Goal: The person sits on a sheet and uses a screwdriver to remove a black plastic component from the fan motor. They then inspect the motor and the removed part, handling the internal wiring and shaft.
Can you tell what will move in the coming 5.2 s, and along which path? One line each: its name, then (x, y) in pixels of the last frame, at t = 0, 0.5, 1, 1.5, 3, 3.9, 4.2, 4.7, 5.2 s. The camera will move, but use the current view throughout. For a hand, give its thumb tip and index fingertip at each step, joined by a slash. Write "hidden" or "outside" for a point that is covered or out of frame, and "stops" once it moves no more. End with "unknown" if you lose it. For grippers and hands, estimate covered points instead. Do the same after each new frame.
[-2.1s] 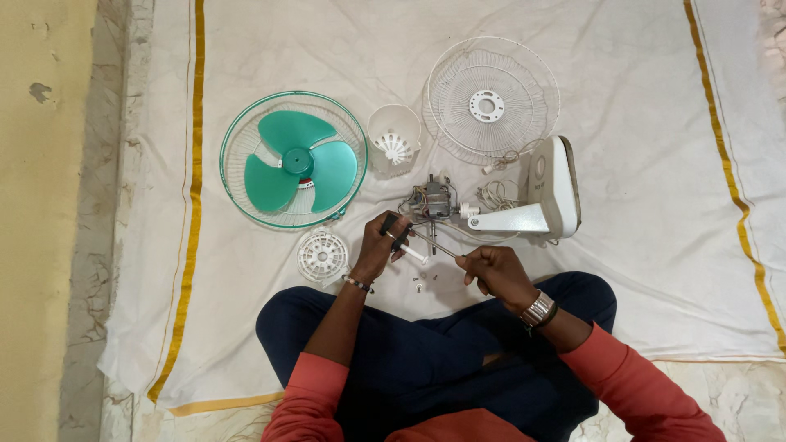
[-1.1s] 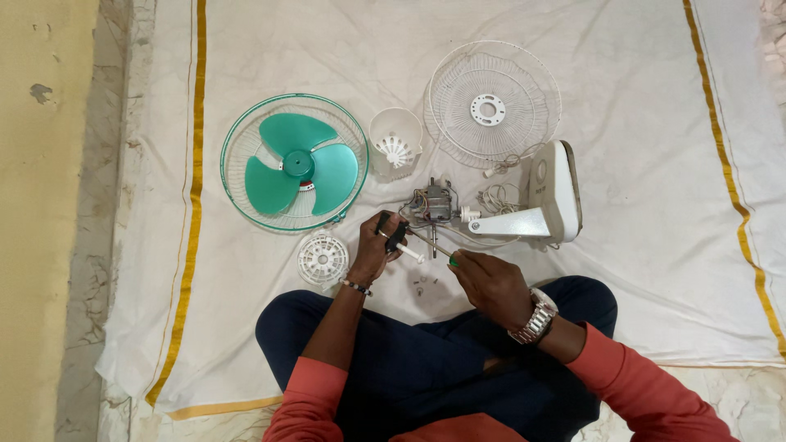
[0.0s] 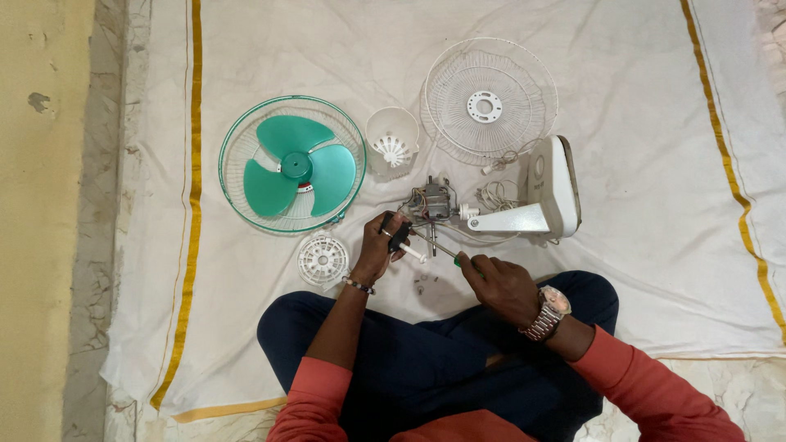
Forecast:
right hand: (479, 273)/(462, 253) (460, 276)/(459, 256) (465, 262)/(466, 270) (459, 267)/(470, 252) (462, 264)/(474, 256) (458, 267)/(464, 276) (467, 259)/(462, 278) (465, 271)/(468, 255) (456, 269)/(461, 257)

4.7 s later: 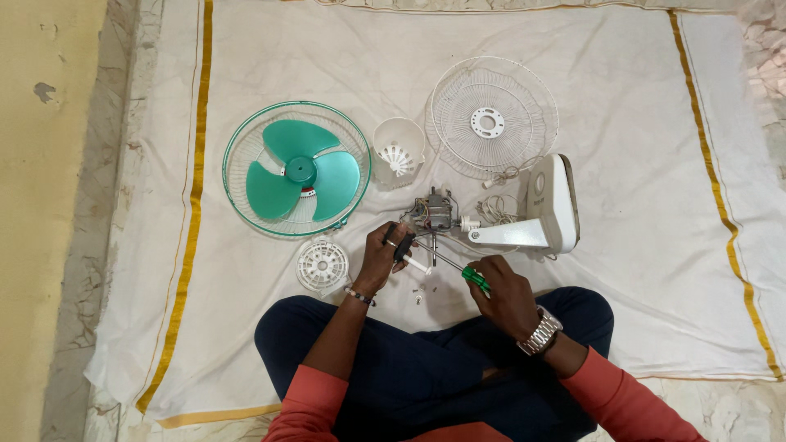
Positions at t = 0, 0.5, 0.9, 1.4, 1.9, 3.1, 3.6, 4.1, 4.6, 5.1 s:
green-handled screwdriver: (459, 269) (454, 267) (456, 272) (457, 265) (458, 264) (460, 278) (455, 272) (479, 294) (496, 311) (512, 308)
black plastic gearbox with white shaft: (400, 244) (396, 245) (397, 245) (398, 243) (398, 243) (402, 248) (388, 238) (397, 267) (409, 284) (405, 279)
left hand: (405, 219)/(414, 234) (400, 221)/(409, 232) (406, 226)/(413, 236) (401, 218)/(411, 230) (397, 215)/(411, 228) (417, 231)/(421, 240) (392, 213)/(404, 210) (389, 242)/(420, 232) (399, 267)/(427, 250) (396, 260)/(417, 252)
right hand: (468, 282)/(471, 266) (459, 279)/(464, 268) (467, 271)/(459, 287) (455, 266)/(462, 263) (464, 279)/(470, 260) (471, 274)/(464, 294) (460, 285)/(460, 279) (483, 310)/(480, 301) (503, 332)/(499, 318) (518, 327)/(513, 316)

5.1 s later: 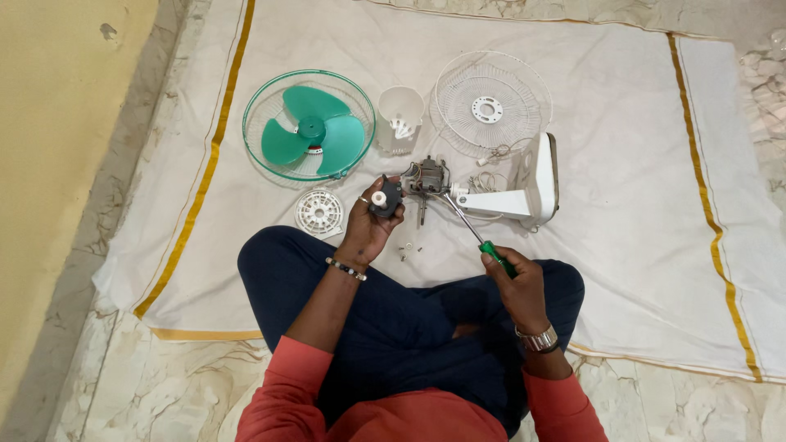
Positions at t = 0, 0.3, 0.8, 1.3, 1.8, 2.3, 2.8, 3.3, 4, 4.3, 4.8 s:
green-handled screwdriver: (480, 241) (473, 232) (453, 223) (445, 213) (444, 218) (443, 222) (444, 222) (439, 228) (442, 238) (437, 230) (435, 233)
left hand: (379, 178)/(399, 178) (381, 165)/(393, 169) (386, 174)/(397, 176) (391, 175)/(400, 181) (391, 178)/(399, 183) (396, 183)/(402, 188) (401, 189)/(404, 190) (400, 187)/(403, 191) (407, 192)/(408, 198) (404, 193)/(402, 197) (397, 188)/(399, 194)
right hand: (484, 256)/(482, 251) (476, 249)/(476, 241) (458, 234)/(465, 223) (450, 222)/(455, 210) (451, 228)/(454, 217) (451, 232)/(454, 221) (451, 231)/(454, 220) (446, 237)/(449, 225) (457, 234)/(447, 248) (439, 237)/(451, 231) (435, 242)/(444, 232)

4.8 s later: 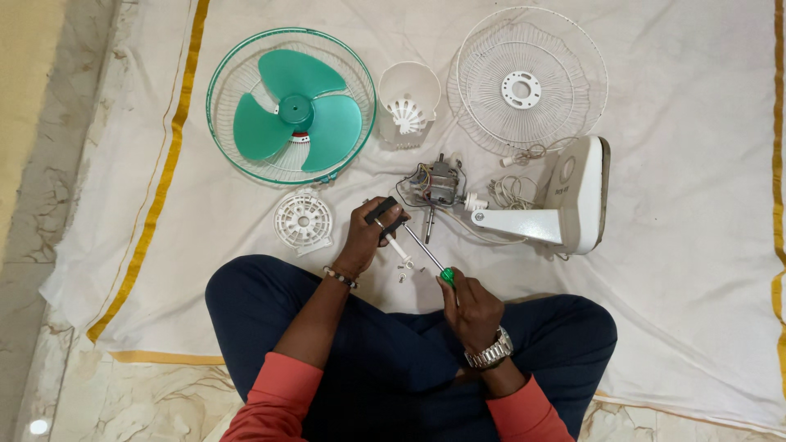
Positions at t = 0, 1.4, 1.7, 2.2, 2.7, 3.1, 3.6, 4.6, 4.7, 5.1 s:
left hand: (396, 208)/(400, 214) (405, 215)/(406, 219) (407, 219)/(409, 221) (402, 208)/(405, 212) (401, 210)/(405, 214) (409, 219)/(408, 222) (408, 222)/(408, 225) (409, 221)/(409, 223) (404, 222)/(406, 227) (401, 211)/(405, 218)
right hand: (440, 279)/(453, 268) (440, 285)/(443, 282) (443, 284)/(435, 300) (451, 272)/(439, 285) (444, 277)/(455, 273) (444, 280)/(439, 294) (453, 276)/(444, 297) (447, 281)/(436, 292) (452, 278)/(437, 294) (450, 267)/(439, 281)

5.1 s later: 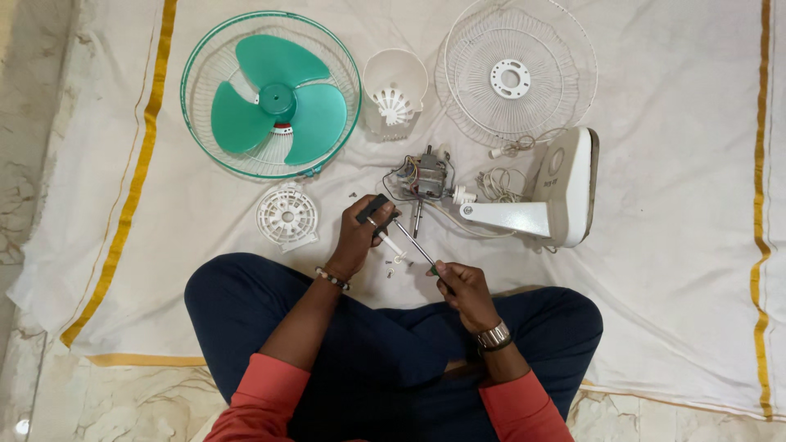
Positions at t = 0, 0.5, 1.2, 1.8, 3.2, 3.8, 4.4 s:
green-handled screwdriver: (431, 263) (435, 256) (432, 252) hidden (450, 260) stops
black plastic gearbox with white shaft: (376, 214) (370, 196) (384, 216) (414, 247) (439, 304) (445, 316) (401, 272)
left hand: (388, 207)/(393, 213) (362, 192)/(378, 188) (375, 206)/(385, 201) (394, 225)/(419, 227) (440, 331)/(449, 270) (453, 340)/(449, 277) (408, 292)/(409, 240)
right hand: (439, 263)/(428, 276) (425, 260)/(438, 248) (427, 243)/(437, 237) (416, 276)/(439, 185) (447, 324)/(460, 275) (465, 328)/(469, 296) (448, 280)/(451, 261)

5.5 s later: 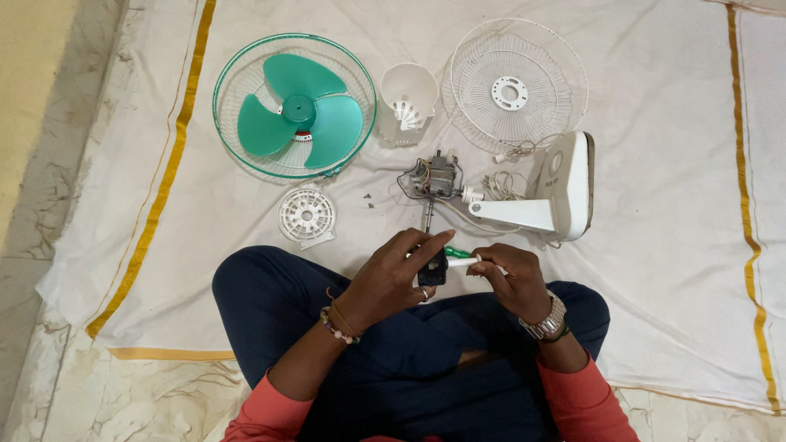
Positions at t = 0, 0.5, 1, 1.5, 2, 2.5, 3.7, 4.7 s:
black plastic gearbox with white shaft: (434, 265) (443, 271) (443, 273) (439, 273) (440, 276) (439, 275) (457, 270) (460, 253)
left hand: (429, 291)/(451, 232) (438, 299)/(451, 248) (437, 300)/(451, 251) (436, 296)/(449, 246) (437, 300)/(450, 251) (436, 300)/(449, 251) (446, 293)/(453, 248) (452, 290)/(450, 234)
right hand: (474, 264)/(472, 258) (481, 266)/(474, 257) (472, 277)/(475, 264) (479, 273)/(479, 260) (488, 279)/(484, 259) (485, 278)/(483, 261) (473, 266)/(466, 257) (478, 252)/(450, 240)

